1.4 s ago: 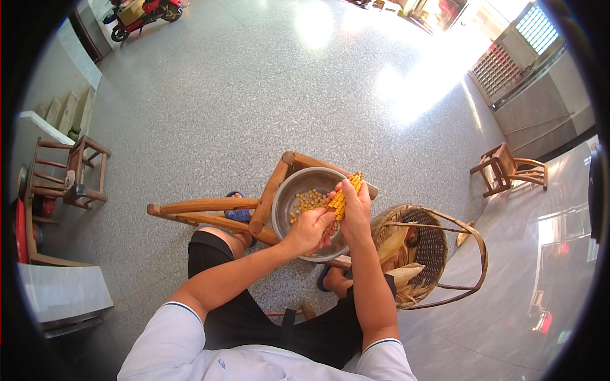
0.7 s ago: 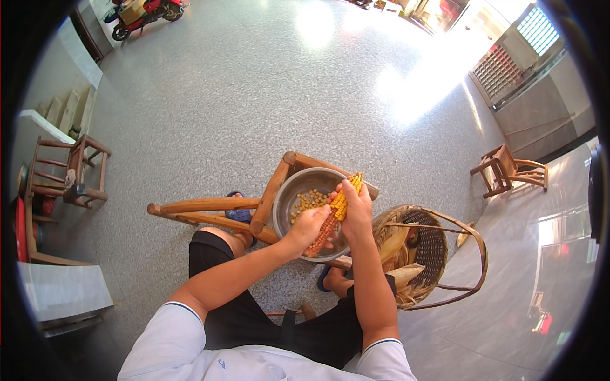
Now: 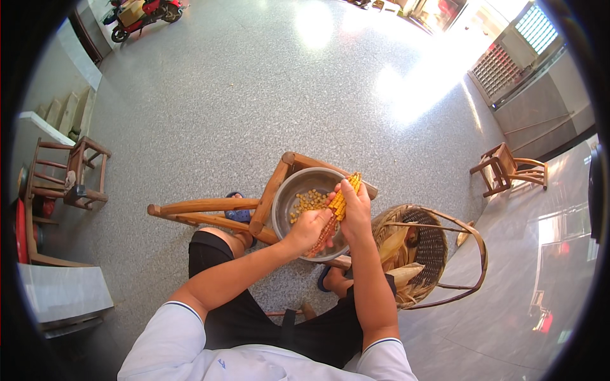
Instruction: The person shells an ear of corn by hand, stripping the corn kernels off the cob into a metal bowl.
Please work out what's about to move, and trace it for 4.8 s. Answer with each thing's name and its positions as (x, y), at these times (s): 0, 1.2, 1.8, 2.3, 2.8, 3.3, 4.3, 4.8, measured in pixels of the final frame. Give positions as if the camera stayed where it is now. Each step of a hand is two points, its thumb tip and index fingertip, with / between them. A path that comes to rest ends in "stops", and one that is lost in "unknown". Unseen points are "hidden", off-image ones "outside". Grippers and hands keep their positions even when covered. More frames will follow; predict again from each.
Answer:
left hand: (329, 211)/(334, 227) (329, 210)/(334, 224) (333, 212)/(333, 226) (321, 201)/(332, 215) (333, 211)/(334, 224) (329, 205)/(334, 215) (325, 207)/(334, 217) (333, 212)/(334, 224)

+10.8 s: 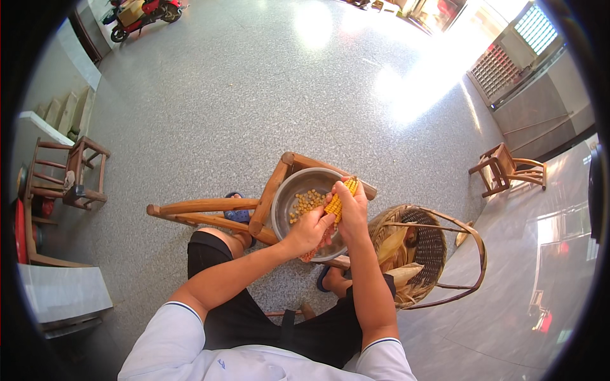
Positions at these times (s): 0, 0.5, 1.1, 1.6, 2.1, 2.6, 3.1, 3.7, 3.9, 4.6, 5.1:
partly shelled ear of corn: (332, 215) (328, 216) (337, 212) (323, 205) (309, 201) (307, 204) (309, 202) (304, 203) (303, 203) (308, 204) (304, 207)
left hand: (333, 214)/(333, 222) (321, 210)/(333, 216) (313, 208)/(319, 206) (326, 198)/(329, 200) (304, 169)/(312, 171) (306, 167)/(311, 173) (309, 165)/(312, 170) (304, 165)/(305, 172) (302, 166)/(305, 173) (313, 166)/(311, 172) (301, 159)/(303, 172)
right hand: (340, 183)/(343, 180) (340, 183)/(337, 174) (346, 180)/(347, 174) (344, 183)/(330, 177) (313, 204)/(303, 206) (309, 206)/(301, 204) (318, 205)/(304, 194) (309, 205)/(299, 202) (310, 207)/(299, 202) (318, 209)/(303, 197) (312, 204)/(300, 202)

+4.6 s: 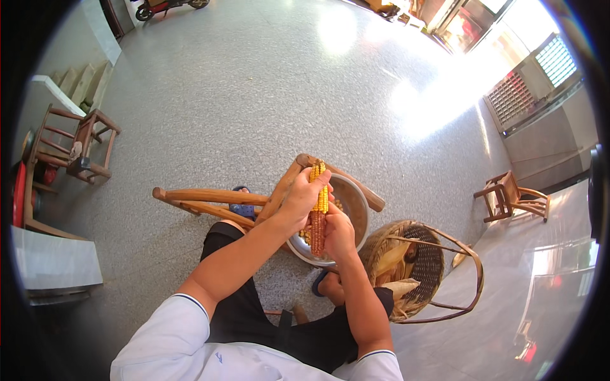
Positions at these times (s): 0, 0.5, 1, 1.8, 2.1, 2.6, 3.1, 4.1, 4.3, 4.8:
left hand: (328, 171)/(326, 176) (318, 162)/(318, 175) stops
right hand: (327, 214)/(314, 200) (323, 208)/(310, 205) (319, 217)/(313, 212) (327, 211)/(316, 201) (319, 212)/(312, 201) (326, 209)/(319, 196) (321, 212)/(315, 199) stops

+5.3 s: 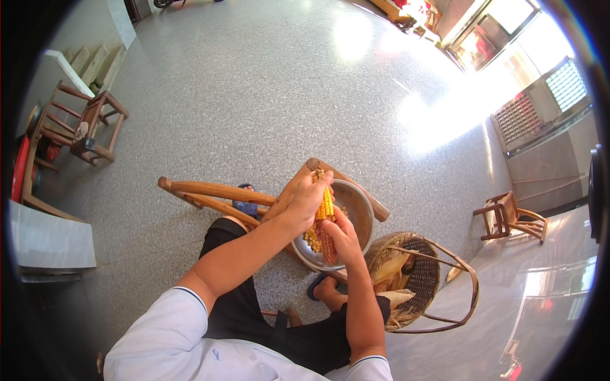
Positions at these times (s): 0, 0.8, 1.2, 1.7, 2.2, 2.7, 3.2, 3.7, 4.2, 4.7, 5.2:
right hand: (326, 219)/(320, 207) (333, 217)/(323, 204) (328, 215)/(321, 205) (332, 217)/(323, 204) (327, 217)/(322, 203) (331, 213)/(324, 201) (333, 212)/(324, 204) (332, 212)/(324, 203) (333, 213)/(322, 204) (329, 211)/(319, 206) (339, 207)/(322, 207)

